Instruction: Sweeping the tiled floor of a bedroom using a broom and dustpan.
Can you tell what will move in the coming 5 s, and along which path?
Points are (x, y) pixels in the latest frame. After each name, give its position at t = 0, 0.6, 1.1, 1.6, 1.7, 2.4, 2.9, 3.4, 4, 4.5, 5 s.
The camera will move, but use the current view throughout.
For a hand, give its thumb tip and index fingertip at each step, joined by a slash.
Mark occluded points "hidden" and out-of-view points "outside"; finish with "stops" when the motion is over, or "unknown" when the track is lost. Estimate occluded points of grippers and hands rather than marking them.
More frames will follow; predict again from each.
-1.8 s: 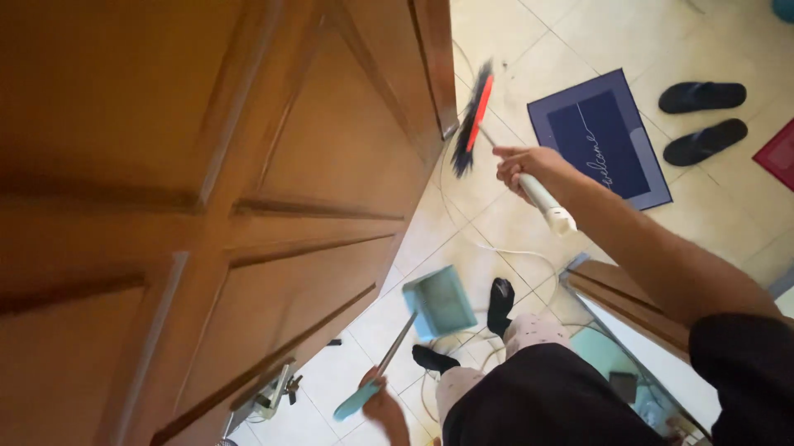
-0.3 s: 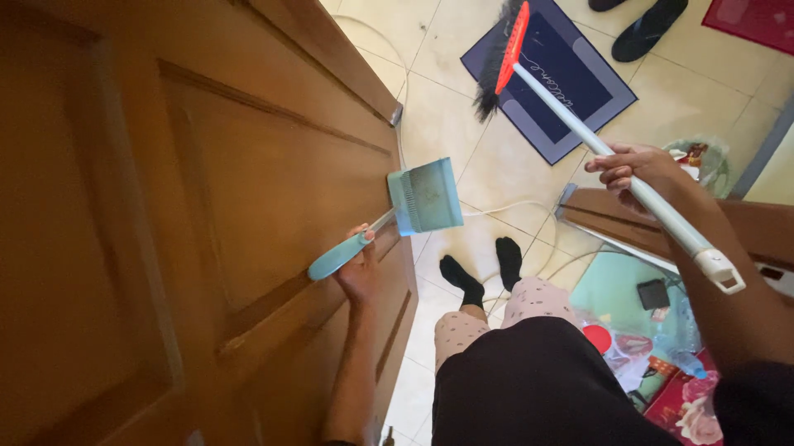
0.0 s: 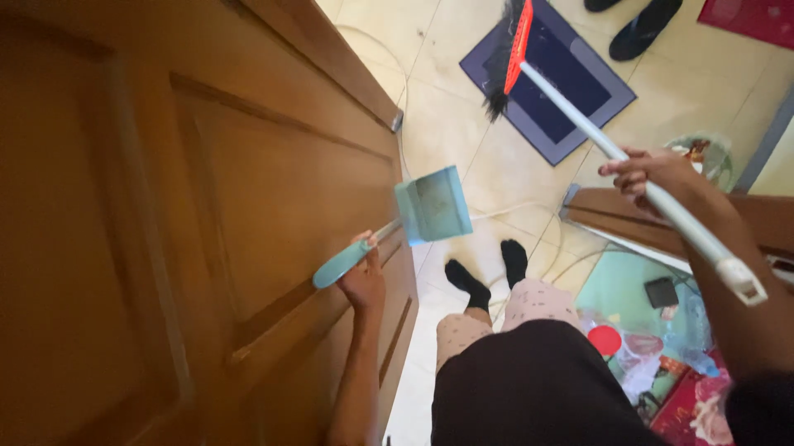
broom with red head and pale blue handle: (568, 109) (555, 80) (521, 40) (518, 2) outside outside outside outside outside outside outside
light blue long-handled dustpan: (428, 208) (431, 181) (442, 142) (438, 109) (436, 107) (428, 85) (444, 83) (459, 97) (454, 108) stops
left hand: (374, 242)/(369, 236) (379, 231)/(373, 227) (391, 206)/(383, 205) (380, 178)/(377, 178) (380, 174)/(381, 176) (382, 165)/(387, 168) (435, 185)/(433, 188) (460, 197)/(457, 202) (458, 202)/(453, 207) (452, 203)/(448, 209) (442, 205)/(438, 213)
right hand: (616, 160)/(609, 163) (604, 123)/(590, 116) (583, 71)/(565, 68) (590, 33)/(569, 29) (593, 22)/(572, 16) outside outside outside outside outside outside

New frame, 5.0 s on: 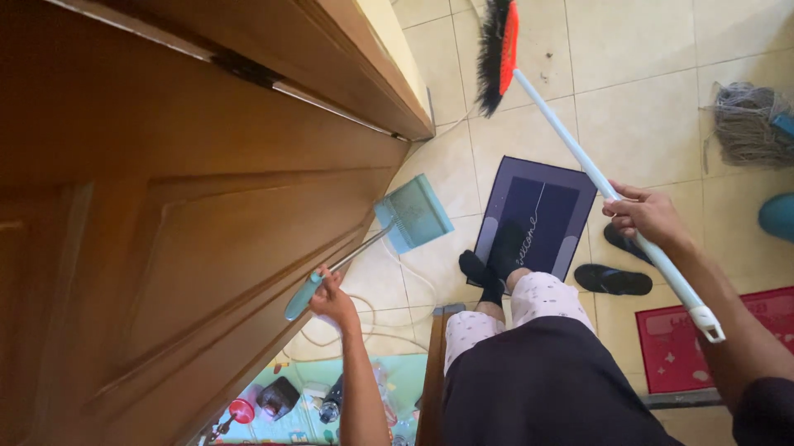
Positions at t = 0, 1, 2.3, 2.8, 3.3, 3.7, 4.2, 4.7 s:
broom with red head and pale blue handle: (558, 126) (582, 129) (563, 168) (566, 171) (526, 240) (504, 280) (583, 156) (599, 129)
light blue long-handled dustpan: (411, 217) (414, 224) (410, 236) (398, 269) (376, 316) (361, 330) (404, 282) (460, 212)
left hand: (325, 271)/(322, 268) (339, 295)/(336, 293) (321, 354)/(323, 351) outside outside outside outside (302, 371)/(299, 375)
right hand: (609, 206)/(604, 184) (617, 193)/(614, 175) (620, 212)/(613, 200) (660, 231)/(642, 208) (620, 284)/(600, 265) (559, 296)/(555, 294) (621, 195)/(617, 190) (652, 183)/(641, 168)

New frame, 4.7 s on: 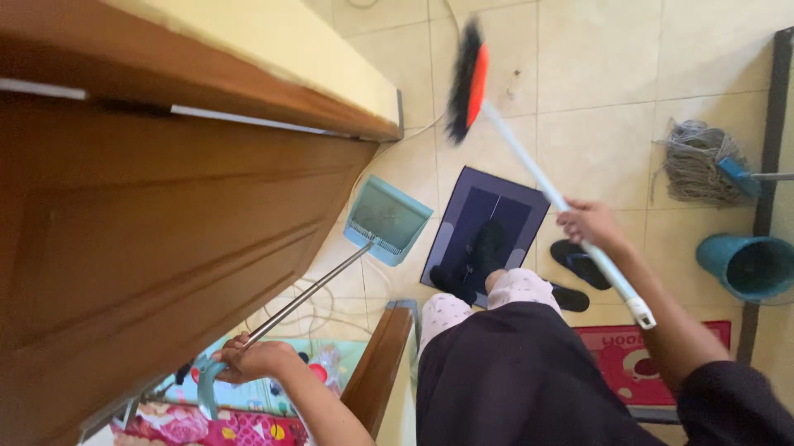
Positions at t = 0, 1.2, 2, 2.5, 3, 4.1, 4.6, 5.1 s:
broom with red head and pale blue handle: (524, 159) (494, 71) (588, 92) (592, 43) (641, 32) outside (623, 23) outside
light blue long-handled dustpan: (386, 223) (397, 157) (432, 126) (454, 116) (476, 99) (498, 1) outside outside
left hand: (213, 352)/(210, 355) (288, 227)/(293, 237) (301, 226)/(306, 233) (325, 212)/(331, 222) (341, 181)/(356, 193) (394, 33)/(404, 57) (421, 15)/(429, 41) (456, 0)/(461, 29)
right hand: (560, 215)/(558, 199) (509, 127)/(515, 114) (614, 134)/(612, 123) (636, 107)/(630, 95) (666, 87)/(664, 77) (658, 7)/(645, 6) (648, 78)/(638, 78) (734, 26)/(749, 6)

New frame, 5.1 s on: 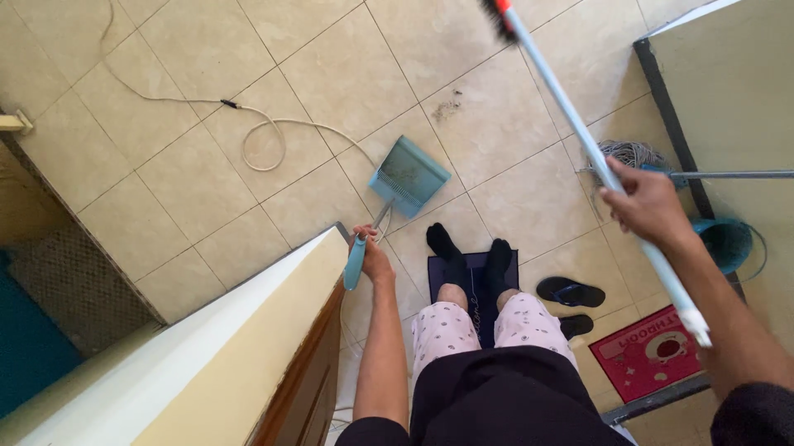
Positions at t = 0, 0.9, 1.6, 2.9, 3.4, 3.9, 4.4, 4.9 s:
broom with red head and pale blue handle: (561, 97) (484, 222) (479, 231) (549, 205) (539, 166) (510, 251) (521, 252) (504, 307)
light blue long-handled dustpan: (407, 180) (404, 183) (410, 187) (418, 197) (417, 258) (406, 289) (402, 302) (404, 310)
left hand: (357, 228)/(373, 235) (386, 201)/(397, 210) (386, 207)/(397, 212) (379, 248)/(392, 252) (391, 331)/(408, 327) (404, 345)/(415, 334) (397, 344)/(413, 338) (397, 344)/(411, 337)
right hand: (601, 193)/(604, 162) (533, 284)/(527, 259) (518, 284)/(512, 262) (619, 287)/(609, 256) (612, 230)/(596, 199) (582, 292)/(561, 273) (616, 311)/(592, 282) (592, 352)/(569, 326)

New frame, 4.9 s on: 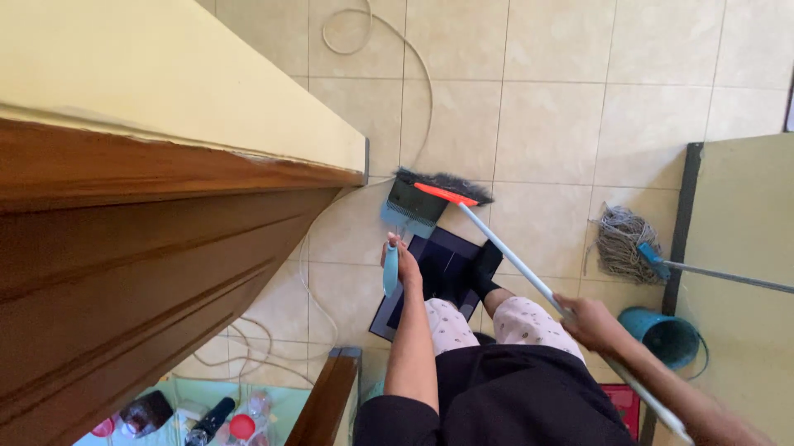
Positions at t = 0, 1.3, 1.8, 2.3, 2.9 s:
broom with red head and pale blue handle: (506, 250) (661, 261) (602, 356) outside (364, 437)
light blue long-handled dustpan: (413, 207) (587, 123) (639, 192) (608, 354) outside
left hand: (389, 232)/(401, 238) (510, 66)/(505, 95) (619, 81)/(600, 99) (701, 257)/(675, 259) outside
right hand: (568, 319)/(556, 293) (652, 355)/(658, 336) (545, 431)/(558, 420) outside (318, 431)/(321, 423)

